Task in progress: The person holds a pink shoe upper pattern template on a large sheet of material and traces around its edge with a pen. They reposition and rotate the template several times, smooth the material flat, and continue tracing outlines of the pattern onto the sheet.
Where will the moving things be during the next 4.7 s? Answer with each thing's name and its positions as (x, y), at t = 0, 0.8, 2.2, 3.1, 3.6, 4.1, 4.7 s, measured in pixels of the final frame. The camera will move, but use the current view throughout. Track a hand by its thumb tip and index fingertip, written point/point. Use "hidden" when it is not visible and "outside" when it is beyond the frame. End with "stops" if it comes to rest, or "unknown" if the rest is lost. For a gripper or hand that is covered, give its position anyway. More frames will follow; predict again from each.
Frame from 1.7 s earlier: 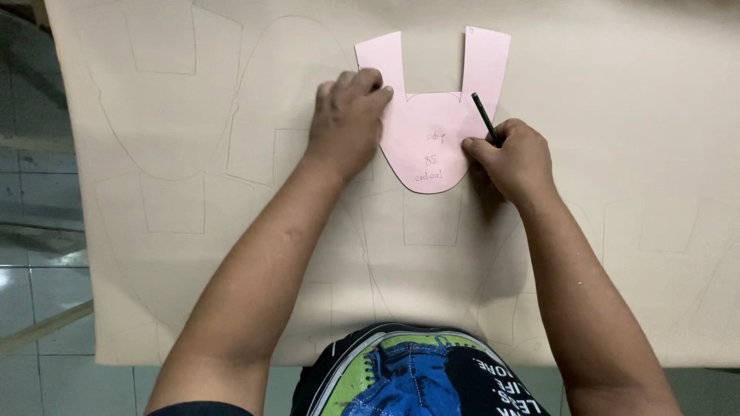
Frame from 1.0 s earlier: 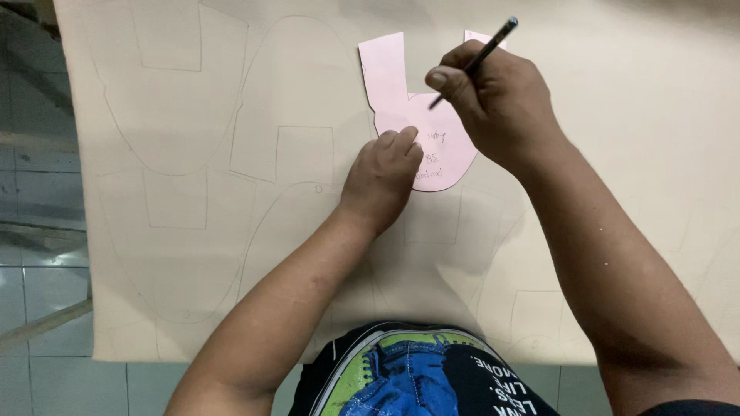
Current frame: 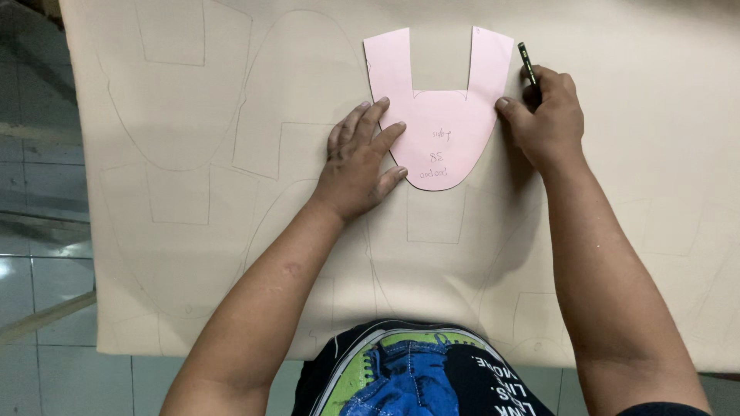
dark green pen: (531, 74) (516, 92) (513, 60) (373, 15) outside (460, 73) outside
left hand: (402, 175)/(399, 128) (401, 171)/(403, 132) (415, 167)/(412, 146) (414, 123)/(401, 81) (410, 116)/(391, 76) (410, 165)/(406, 105) (422, 146)/(469, 95)
right hand: (501, 104)/(530, 77) (490, 132)/(506, 79) (497, 77)/(500, 76) (358, 28)/(367, 28) outside (440, 71)/(442, 74) outside

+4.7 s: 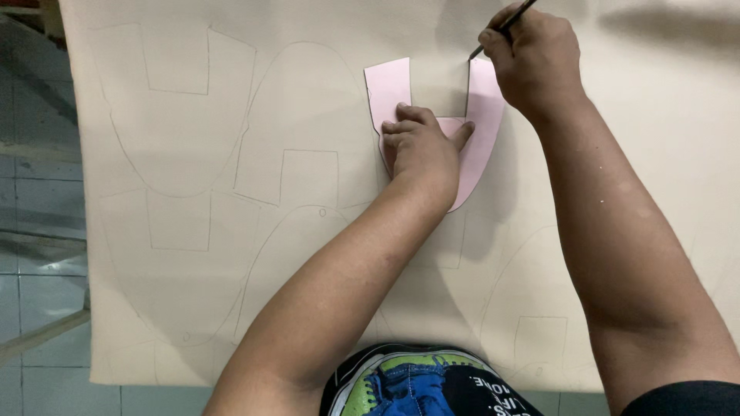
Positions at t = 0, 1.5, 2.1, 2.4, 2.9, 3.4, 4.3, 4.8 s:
pink shoe pattern template: (444, 136) (444, 136) (429, 132) (576, 104) (506, 149) (530, 126) (566, 135) (566, 133)
dark green pen: (503, 27) (411, 145) (519, 92) (720, 154) (596, 220) (622, 181) (622, 169) (620, 165)
left hand: (420, 169)/(465, 120) (372, 124)/(395, 116) (379, 144)/(380, 97) (358, 129)/(372, 86) (367, 120)/(373, 94) (458, 197)/(457, 172) (484, 199)/(485, 186) (483, 197)/(487, 189)
right hand: (485, 30)/(491, 29) (391, 148)/(395, 138) (493, 85)/(494, 82) (676, 118)/(661, 134) (583, 222)/(565, 195) (585, 181)/(590, 168) (604, 183)/(616, 179) (605, 179)/(615, 177)

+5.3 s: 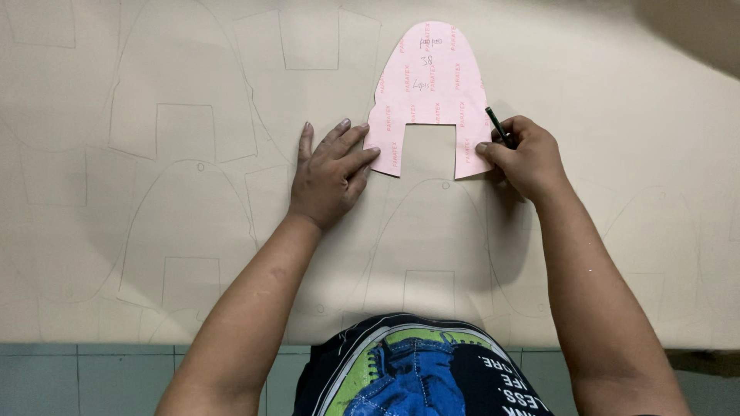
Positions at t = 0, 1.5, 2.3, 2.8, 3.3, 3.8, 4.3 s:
dark green pen: (501, 131) (501, 130) (510, 132) (507, 138) (514, 138) (497, 140) (395, 102)
left hand: (366, 171)/(376, 156) (376, 167)/(381, 156) (381, 162)/(386, 154) (380, 165)/(388, 155) (385, 165)/(391, 156) (469, 162)/(422, 114) (454, 162)/(424, 122)
right hand: (479, 148)/(493, 142) (486, 150)/(500, 152) (491, 147)/(504, 144) (492, 166)/(502, 136) (496, 168)/(504, 132) (491, 170)/(499, 136) (384, 114)/(385, 115)

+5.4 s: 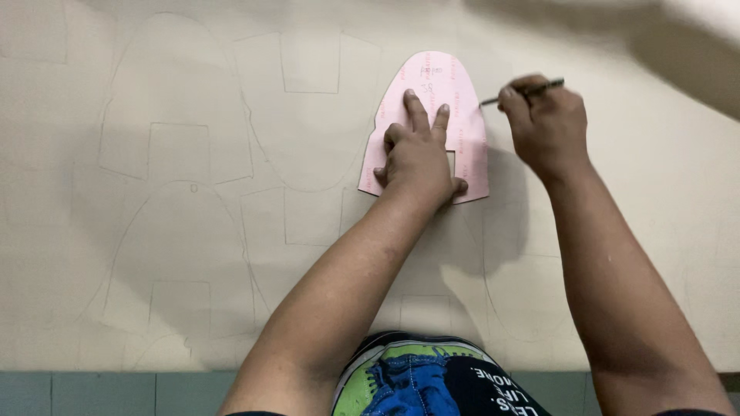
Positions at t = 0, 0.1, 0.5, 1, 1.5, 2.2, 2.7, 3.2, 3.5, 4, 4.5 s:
pink shoe pattern template: (428, 125) (428, 125) (428, 125) (428, 125) (428, 125) (428, 125) (424, 130) (573, 168) (545, 161) (542, 163) (533, 154)
dark green pen: (521, 92) (536, 146) (540, 210) (496, 209) (448, 156) (415, 220) (475, 183) (583, 237) (649, 178) (637, 147) (628, 141)
left hand: (461, 191)/(442, 105) (462, 190)/(442, 105) (466, 192)/(449, 113) (452, 175)/(447, 113) (390, 135)/(422, 114) (368, 185)/(414, 122) (376, 183)/(372, 125) (475, 157)/(493, 154) (486, 145)/(514, 106) (513, 154)/(509, 95) (509, 160)/(502, 122)
right hand: (504, 89)/(505, 90) (519, 142)/(520, 141) (523, 206)/(526, 203) (479, 205)/(486, 202) (432, 154)/(438, 149) (401, 220)/(402, 213) (467, 189)/(461, 184) (625, 172)/(586, 174) (617, 170)/(616, 167) (611, 156)/(614, 154) (606, 157)/(612, 159)

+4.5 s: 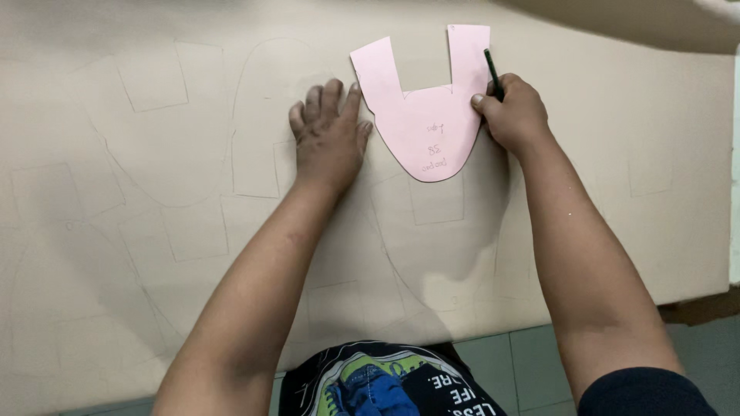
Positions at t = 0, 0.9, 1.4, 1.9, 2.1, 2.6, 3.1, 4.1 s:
pink shoe pattern template: (430, 113) (414, 109) (397, 94) (394, 99) stops
dark green pen: (494, 76) (483, 69) (471, 54) (460, 56) (455, 56) (450, 64) stops
left hand: (369, 125)/(354, 86) (377, 163)/(354, 127) (343, 141)/(344, 116) (363, 151)/(330, 115) (366, 154)/(340, 117) (367, 155)/(343, 120) (369, 158)/(344, 127) (371, 156)/(347, 127)
right hand: (477, 99)/(486, 100) (470, 96)/(480, 101) (451, 78)/(462, 83) (442, 84)/(455, 87) (443, 85)/(454, 88) (443, 87)/(453, 87) (441, 91)/(454, 92) (442, 91)/(456, 93)

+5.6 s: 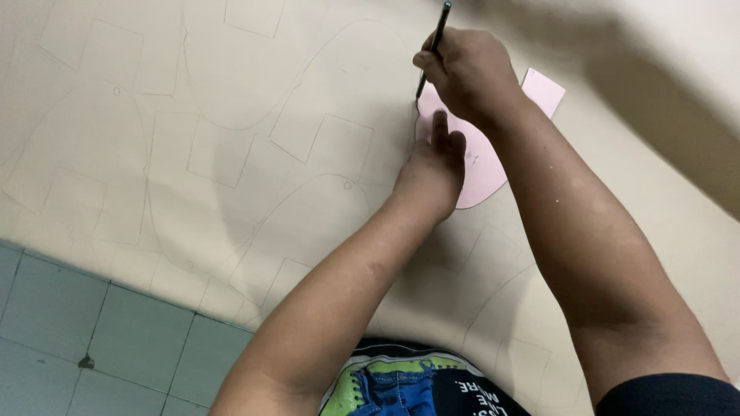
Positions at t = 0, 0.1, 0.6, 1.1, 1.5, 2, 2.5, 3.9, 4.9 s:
pink shoe pattern template: (475, 141) (475, 141) (475, 141) (475, 141) (475, 141) (475, 141) (475, 141) (550, 136) (573, 172)
dark green pen: (434, 49) (438, 28) (482, 15) (510, 94) (563, 50) (597, 49) (578, 159) (589, 203) (661, 224)
left hand: (459, 135)/(439, 110) (453, 124)/(431, 100) (431, 182)/(448, 108) (438, 192)/(446, 129) (461, 157)/(509, 121) (462, 165)/(516, 121) (457, 156)/(493, 123) (482, 154)/(496, 147) (505, 216)/(517, 187)
right hand: (418, 57)/(431, 63) (423, 31)/(436, 32) (472, 8)/(479, 8) (494, 90)/(495, 97) (545, 55)/(555, 61) (584, 50)/(583, 54) (561, 157)/(567, 155) (584, 191)/(561, 187) (623, 225)/(633, 225)

